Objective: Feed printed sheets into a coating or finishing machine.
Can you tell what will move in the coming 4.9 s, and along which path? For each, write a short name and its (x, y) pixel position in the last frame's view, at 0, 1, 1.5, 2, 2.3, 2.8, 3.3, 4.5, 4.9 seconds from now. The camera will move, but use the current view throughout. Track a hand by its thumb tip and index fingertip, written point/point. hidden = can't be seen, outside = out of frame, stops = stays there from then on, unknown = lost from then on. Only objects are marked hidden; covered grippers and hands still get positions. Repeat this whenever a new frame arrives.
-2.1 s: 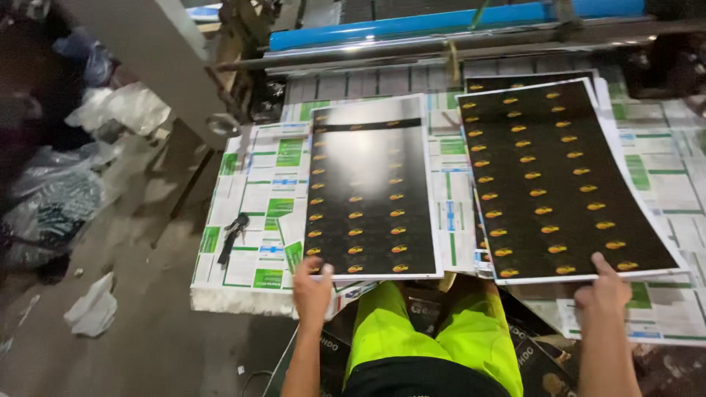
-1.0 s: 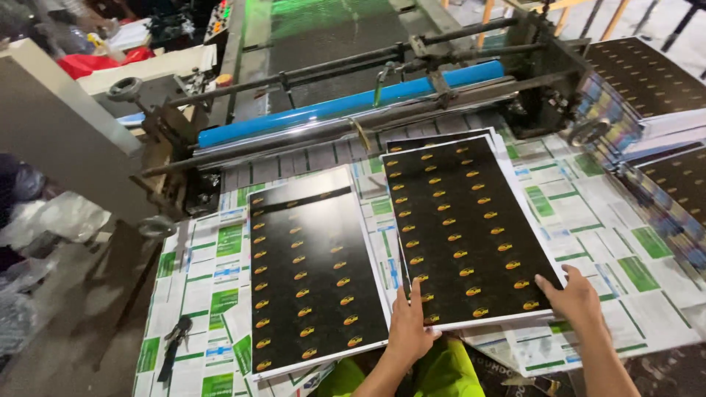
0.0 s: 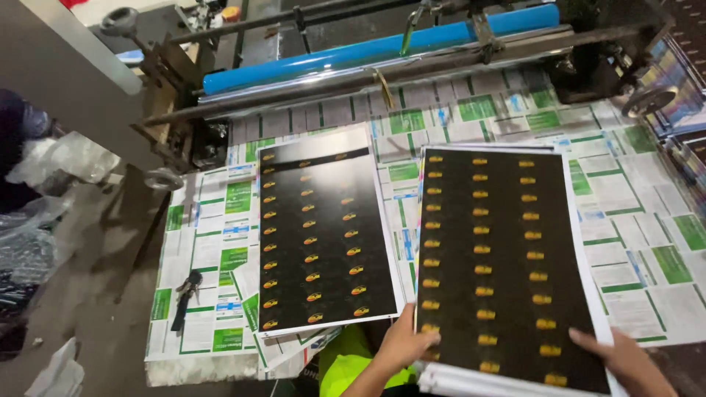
stack of black printed sheets: (499, 265) (493, 310) (531, 279) (594, 205) (606, 209) (656, 215) (623, 241) (631, 232) (667, 243)
left hand: (433, 340)/(424, 306) (430, 350)/(415, 314) (428, 349)/(421, 307) (452, 257)/(449, 232) (462, 259)/(455, 227) (498, 222)/(491, 174) (495, 233)/(484, 184) (527, 225)/(507, 166) (541, 217)/(514, 168)
right hand: (574, 336)/(582, 344) (561, 362)/(558, 357) (583, 379)/(614, 369) (614, 309)/(638, 299) (614, 308)/(642, 297) outside outside outside outside

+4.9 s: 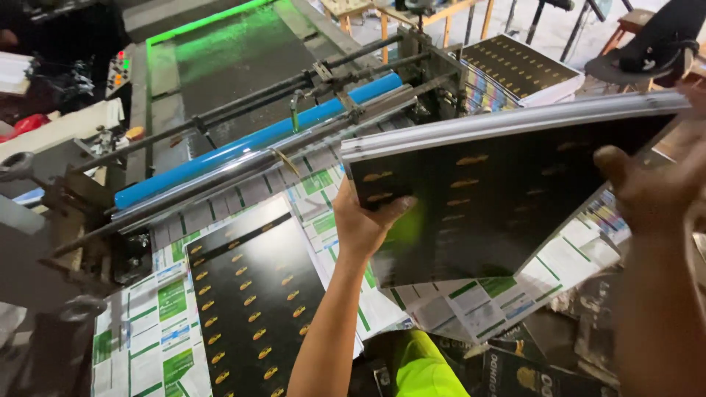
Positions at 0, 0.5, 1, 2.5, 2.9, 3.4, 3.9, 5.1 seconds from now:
stack of black printed sheets: (485, 193) (476, 231) (482, 208) (411, 248) (390, 207) (386, 202) (374, 245) (374, 245)
black sheet with gold logos: hidden hidden hidden hidden hidden hidden (382, 225) (356, 214)
left hand: (412, 202)/(384, 176) (409, 202)/(378, 168) (411, 203)/(390, 183) (397, 281)/(381, 283) (378, 248)/(361, 255) (375, 246)/(355, 246) (307, 391)/(289, 362) (300, 388)/(288, 363)
right hand: (600, 150)/(676, 98) (441, 195)/(476, 131) (594, 182)/(597, 152) (469, 247)/(485, 250) (442, 211)/(464, 209) (443, 204)/(464, 212) (420, 221)/(433, 206) (421, 274)/(403, 265)

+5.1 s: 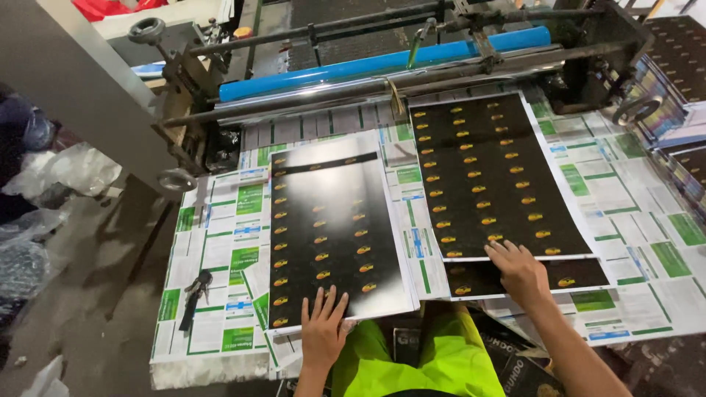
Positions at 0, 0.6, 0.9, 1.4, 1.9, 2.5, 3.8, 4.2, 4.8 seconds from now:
black sheet with gold logos: (488, 173) (465, 118) (418, 21) stops
black sheet with gold logos: (333, 229) (333, 229) (333, 220) (324, 185) (327, 158) (320, 33) stops
black sheet with gold logos: hidden hidden (498, 207) (498, 207) (498, 207) (508, 223) (497, 182) (497, 188) (495, 193)
left hand: (350, 319)/(346, 294) (352, 315)/(347, 291) (329, 297)/(332, 285) (334, 257)/(338, 238) (338, 217)/(338, 198) (362, 325)/(353, 296) stops
right hand: (502, 262)/(486, 247) (482, 208)/(469, 190) (496, 232)/(489, 210) (500, 296)/(496, 274) (477, 311)/(483, 267) (506, 301)/(496, 282) (498, 279)/(482, 258) (500, 277)/(489, 258) (500, 275)/(491, 259)

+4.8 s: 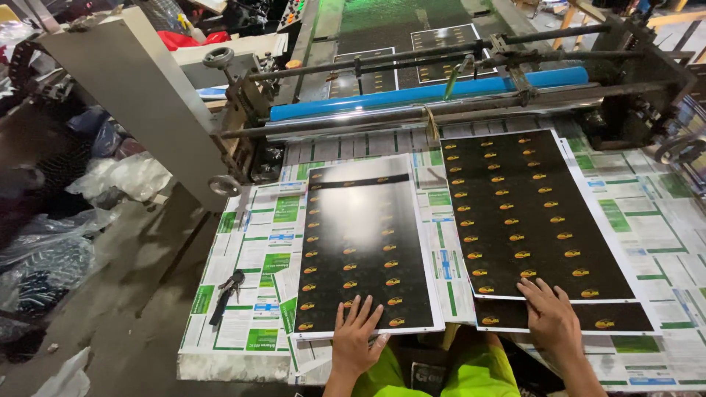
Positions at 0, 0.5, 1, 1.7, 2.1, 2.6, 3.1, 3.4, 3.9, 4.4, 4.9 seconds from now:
black sheet with gold logos: (524, 212) (524, 212) (523, 204) (510, 142) (477, 42) stops
black sheet with gold logos: (365, 243) (365, 243) (365, 243) (365, 243) (365, 239) (365, 209) (363, 180) (365, 175) (393, 65) stops
black sheet with gold logos: hidden hidden hidden (537, 201) (537, 201) (537, 201) (537, 201) (537, 201) (540, 218) (535, 230) (533, 226)
left hand: (387, 335)/(381, 307) (387, 333)/(381, 307) (387, 333)/(381, 306) (385, 333)/(380, 308) (380, 339)/(380, 314) (373, 290)/(378, 272) (370, 247)/(375, 231) (375, 235)/(372, 215) (393, 321)/(384, 292) (385, 332)/(380, 305) (387, 328)/(382, 304)
right hand: (529, 303)/(519, 285) (528, 301)/(518, 283) (534, 308)/(516, 283) (513, 243)/(498, 224) (512, 257)/(508, 238) (521, 319)/(518, 296) (526, 329)/(527, 307) (515, 346)/(526, 309) (545, 340)/(531, 314) stops

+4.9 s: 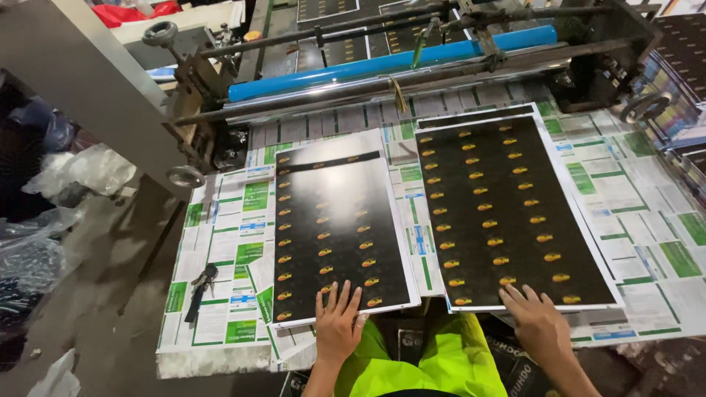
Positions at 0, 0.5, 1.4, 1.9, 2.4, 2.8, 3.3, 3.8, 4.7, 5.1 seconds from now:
black sheet with gold logos: (502, 212) (498, 153) (481, 138) (413, 18) stops
black sheet with gold logos: (338, 225) (338, 225) (338, 225) (338, 225) (328, 228) (338, 205) (333, 184) (329, 170) (298, 51) (298, 51)
black sheet with gold logos: hidden hidden (525, 232) (525, 232) (525, 232) (525, 232) (525, 232) (525, 232) (504, 230) (506, 232)
left hand: (365, 313)/(359, 289) (365, 316)/(358, 291) (365, 318)/(358, 295) (366, 319)/(359, 295) (337, 302)/(350, 276) (348, 286)/(354, 265) (345, 264)/(352, 246) (337, 239)/(349, 216) (360, 320)/(354, 297) (359, 319)/(355, 298)
right hand: (518, 311)/(503, 289) (505, 261)/(494, 238) (488, 215)/(477, 195) (492, 246)/(489, 227) (495, 250)/(496, 236) (496, 249)/(496, 235) (495, 249)/(495, 236) (495, 250)/(496, 236) (497, 326)/(500, 286) (523, 297)/(509, 286)

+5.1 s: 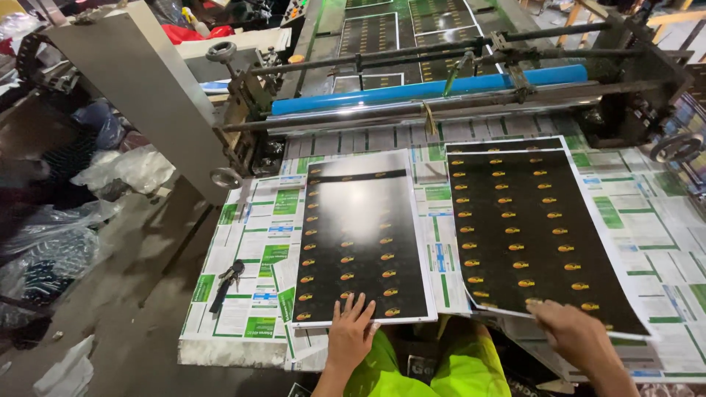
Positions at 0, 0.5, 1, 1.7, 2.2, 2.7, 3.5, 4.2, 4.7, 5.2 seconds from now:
black sheet with gold logos: (529, 234) (526, 233) (514, 215) (511, 184) (497, 163) (446, 63) stops
black sheet with gold logos: (361, 234) (361, 234) (361, 234) (361, 234) (361, 234) (364, 228) (362, 254) (310, 255) (273, 253) (255, 256)
left hand: (376, 325)/(373, 304) (375, 325)/(372, 303) (375, 328)/(371, 306) (376, 330)/(372, 308) (375, 332)/(371, 311) (370, 328)/(371, 307) (366, 318)/(366, 312) (361, 321)/(365, 318) stops
right hand: (543, 321)/(530, 309) (532, 340)/(514, 315) (529, 317)/(511, 292) (521, 275)/(504, 253) (506, 244)/(492, 221) (513, 287)/(511, 265) (510, 289)/(513, 274) (517, 290)/(520, 277) (522, 290)/(524, 276) (525, 290)/(528, 277)

